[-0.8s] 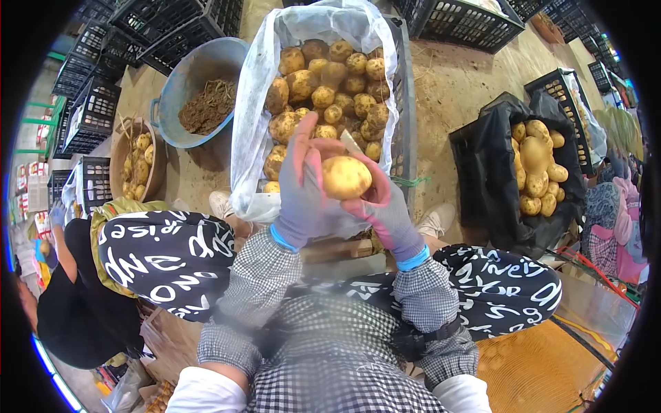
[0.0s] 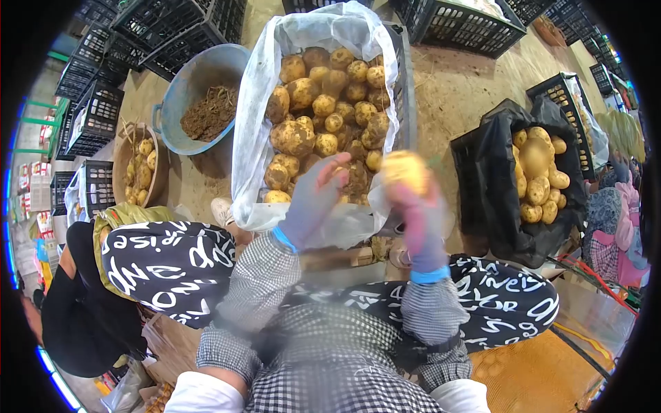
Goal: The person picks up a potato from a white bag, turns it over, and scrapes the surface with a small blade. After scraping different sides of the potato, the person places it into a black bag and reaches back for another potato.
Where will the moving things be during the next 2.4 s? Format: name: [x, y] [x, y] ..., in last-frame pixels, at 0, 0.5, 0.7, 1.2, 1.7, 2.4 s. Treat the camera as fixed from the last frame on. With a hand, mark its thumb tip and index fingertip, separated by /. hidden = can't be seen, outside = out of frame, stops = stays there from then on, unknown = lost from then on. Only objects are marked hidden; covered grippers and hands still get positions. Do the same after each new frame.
round dirt-speckled potato: [376, 129] [378, 125] [366, 138] [361, 186] [345, 186] [337, 192]
small scraping blade: [430, 144] [472, 140] [435, 139] [376, 151] [368, 148] [348, 156]
left hand: [351, 177]/[345, 156] [384, 130]/[377, 112] [352, 134]/[362, 126] [341, 184]/[362, 174] [322, 172]/[345, 159] [320, 173]/[333, 169]
right hand: [398, 186]/[407, 162] [475, 170]/[471, 151] [423, 167]/[428, 146] [353, 196]/[375, 161] [373, 189]/[368, 169] [338, 214]/[343, 169]

